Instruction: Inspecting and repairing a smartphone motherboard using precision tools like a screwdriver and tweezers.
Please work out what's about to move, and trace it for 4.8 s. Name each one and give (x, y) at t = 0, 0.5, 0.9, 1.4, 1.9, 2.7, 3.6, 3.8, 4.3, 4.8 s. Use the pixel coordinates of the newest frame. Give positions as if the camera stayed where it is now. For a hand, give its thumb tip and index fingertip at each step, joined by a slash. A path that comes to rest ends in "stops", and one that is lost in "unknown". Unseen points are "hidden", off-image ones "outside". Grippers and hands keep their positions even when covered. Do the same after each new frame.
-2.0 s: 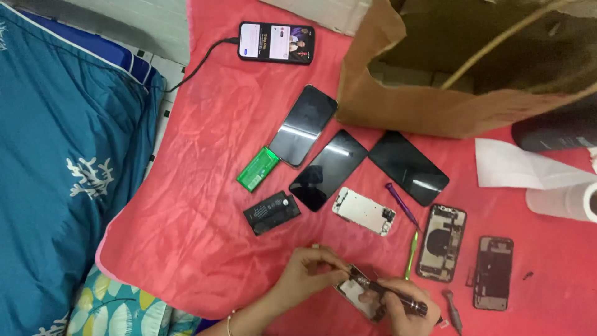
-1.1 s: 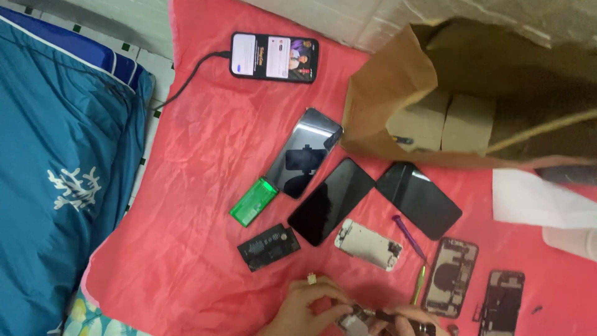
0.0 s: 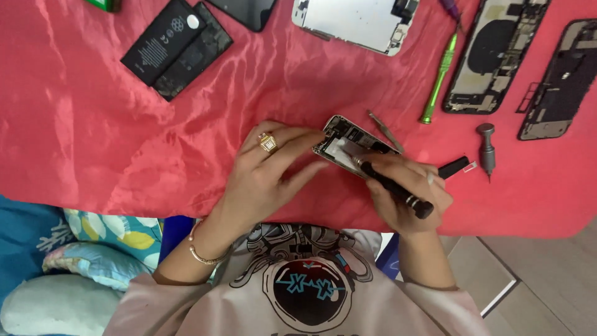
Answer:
black precision screwdriver: (390, 185) (375, 168) (373, 165) (372, 164) (378, 168) (421, 204) (421, 205) (420, 203) (403, 179) (387, 165)
opened small silver phone with exposed motherboard: (354, 149) (347, 144) (344, 143) (341, 143) (343, 144) (358, 151) (358, 151) (358, 151) (356, 148) (351, 142)
left hand: (327, 158)/(326, 135) (323, 149)/(322, 131) (320, 145)/(320, 130) (319, 144)/(319, 130) (324, 152)/(319, 132) (338, 183)/(337, 169) (346, 193)/(347, 181) (349, 191)/(349, 176) (340, 157)/(328, 135) (326, 131)/(328, 125)
right hand: (366, 178)/(374, 167) (355, 160)/(365, 152) (353, 156)/(362, 147) (352, 154)/(363, 146) (358, 160)/(366, 150) (409, 212)/(403, 188) (406, 211)/(400, 188) (407, 211)/(400, 186) (380, 173)/(385, 159) (361, 158)/(366, 148)

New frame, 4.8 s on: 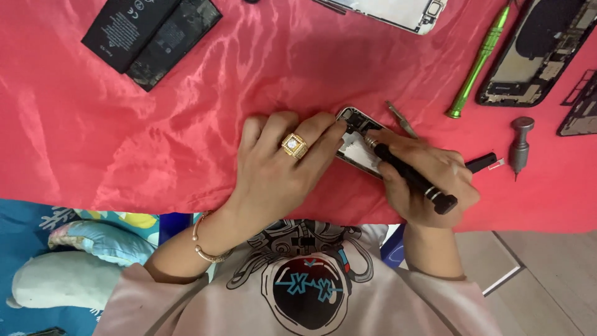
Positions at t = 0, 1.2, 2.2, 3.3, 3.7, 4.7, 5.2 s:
black precision screwdriver: (409, 173) (398, 170) (398, 169) (399, 167) (399, 167) (429, 168) (443, 192)
opened small silver phone with exposed motherboard: (366, 143) (360, 142) (360, 141) (361, 141) (361, 142) (370, 147) (378, 151)
left hand: (337, 130)/(340, 123) (319, 127)/(337, 127) (323, 131)/(339, 122) (324, 130)/(339, 122) (327, 131)/(337, 124) (344, 144)/(342, 127) (359, 174)/(360, 164)
right hand: (378, 164)/(384, 149) (369, 158)/(383, 149) (369, 155)/(382, 147) (369, 155)/(385, 145) (371, 155)/(383, 141) (413, 164)/(424, 154) (425, 192)/(434, 176)

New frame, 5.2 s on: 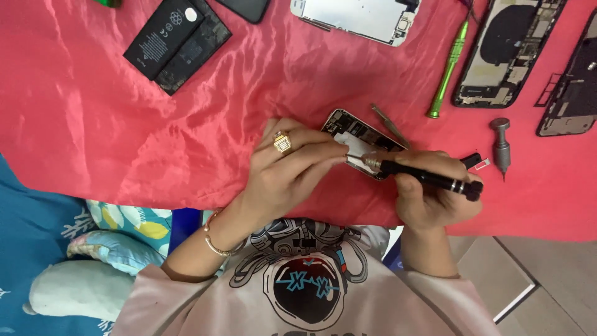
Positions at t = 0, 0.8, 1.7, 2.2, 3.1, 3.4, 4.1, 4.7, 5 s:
black precision screwdriver: (420, 175) (444, 205) (422, 194) (393, 165) (384, 158) stops
opened small silver phone with exposed motherboard: (362, 144) (362, 144) (365, 145) (354, 140) (351, 138) (348, 139) stops
left hand: (343, 156)/(343, 146) (360, 188)/(358, 178) (329, 140)/(329, 132) (312, 118)/(329, 119) (326, 119)/(331, 117) (329, 124)/(327, 119) (333, 102)/(319, 109) (339, 97)/(318, 112) (329, 99)/(307, 112)
right hand: (404, 175)/(413, 162) (430, 207)/(422, 186) (391, 183)/(396, 170) (369, 158)/(374, 146) (359, 151)/(373, 141) (359, 151)/(370, 141) (363, 150)/(377, 139) (359, 147)/(371, 139) (357, 149)/(372, 140)

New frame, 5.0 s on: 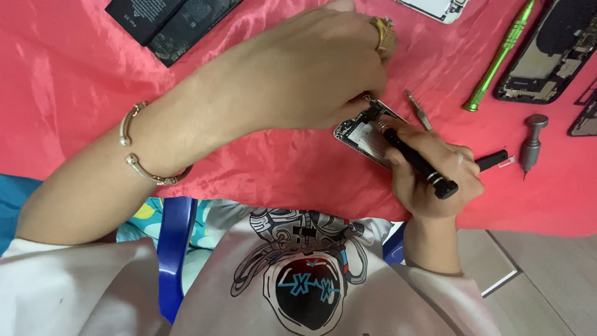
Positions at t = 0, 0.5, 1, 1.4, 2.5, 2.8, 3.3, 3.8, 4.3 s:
black precision screwdriver: (414, 159) (412, 155) (410, 155) (411, 158) (469, 217) (490, 248) (526, 306) (515, 297) (502, 281)
opened small silver phone with exposed motherboard: (371, 134) (371, 135) (370, 136) (370, 136) (386, 137) stops
left hand: (364, 85)/(336, 99) (361, 80)/(336, 91) (359, 81)/(335, 93) (360, 82)/(336, 96) (387, 191)/(400, 174) (399, 216)/(403, 205) (412, 271)/(420, 254) (411, 263)/(418, 246) (409, 243)/(418, 236)
right hand: (389, 145)/(405, 134) (386, 144)/(402, 133) (388, 143)/(404, 130) (387, 150)/(403, 136) (457, 229)/(448, 187) (472, 256)/(462, 218) (514, 314)/(488, 274) (487, 301)/(481, 269) (482, 284)/(471, 248)

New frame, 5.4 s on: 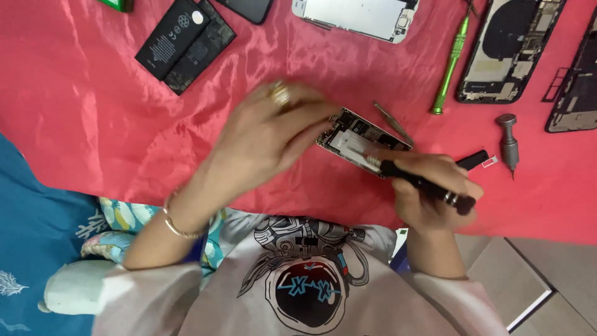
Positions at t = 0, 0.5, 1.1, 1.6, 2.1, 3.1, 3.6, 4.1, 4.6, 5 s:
black precision screwdriver: (420, 183) (403, 163) (389, 156) (389, 155) (388, 155) (382, 138) (378, 137) (365, 141) (353, 128) (348, 132)
opened small silver phone with exposed motherboard: (362, 143) (358, 145) (353, 141) (354, 141) (353, 140) (351, 143) (347, 146) (347, 145) (355, 139) (354, 140)
left hand: (328, 124)/(334, 110) (329, 94)/(323, 113) (328, 89)/(317, 100) (324, 85)/(318, 104) (333, 81)/(325, 101) (338, 73)/(324, 93) (331, 103)/(328, 118) (332, 124)/(348, 122) (314, 136)/(320, 98) (311, 135)/(318, 100)
right hand: (398, 177)/(401, 161) (381, 158)/(396, 147) (372, 147)/(385, 138) (368, 145)/(383, 134) (368, 145)/(382, 133) (354, 126)/(380, 120) (347, 123)/(378, 125) (357, 137)/(367, 134) (344, 129)/(373, 114) (340, 126)/(365, 128)

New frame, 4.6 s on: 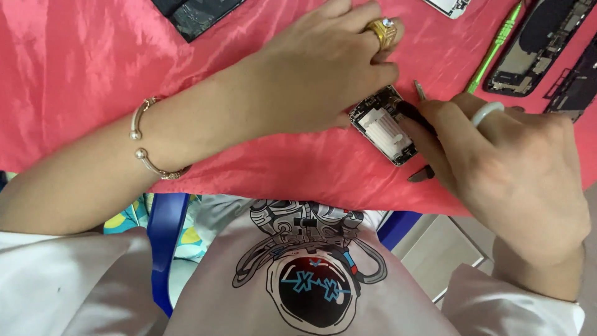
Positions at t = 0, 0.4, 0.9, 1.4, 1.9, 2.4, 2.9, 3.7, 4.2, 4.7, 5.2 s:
black precision screwdriver: (413, 114) (407, 117) (401, 111) (395, 116) (395, 115) (396, 115) (436, 126) (425, 114) (417, 111) stops
opened small silver phone with exposed motherboard: (386, 125) (384, 125) (379, 124) (377, 124) (379, 125) (377, 125) (389, 119) (403, 111) stops
left hand: (350, 119)/(369, 76) (347, 117)/(367, 78) (349, 118)/(353, 82) (345, 102)/(349, 85) (344, 115)/(354, 83) (342, 121)/(354, 84) (350, 120)/(370, 78) (360, 126)/(384, 70) (353, 127)/(378, 71) stops
right hand: (403, 114)/(439, 101) (398, 111)/(428, 115) (387, 112)/(441, 126) (384, 117)/(417, 109) (392, 115)/(410, 101) (398, 116)/(410, 105) (422, 127)/(432, 118) (426, 120)/(429, 106) (422, 121)/(427, 108) (421, 120)/(425, 109) (417, 122)/(423, 106)

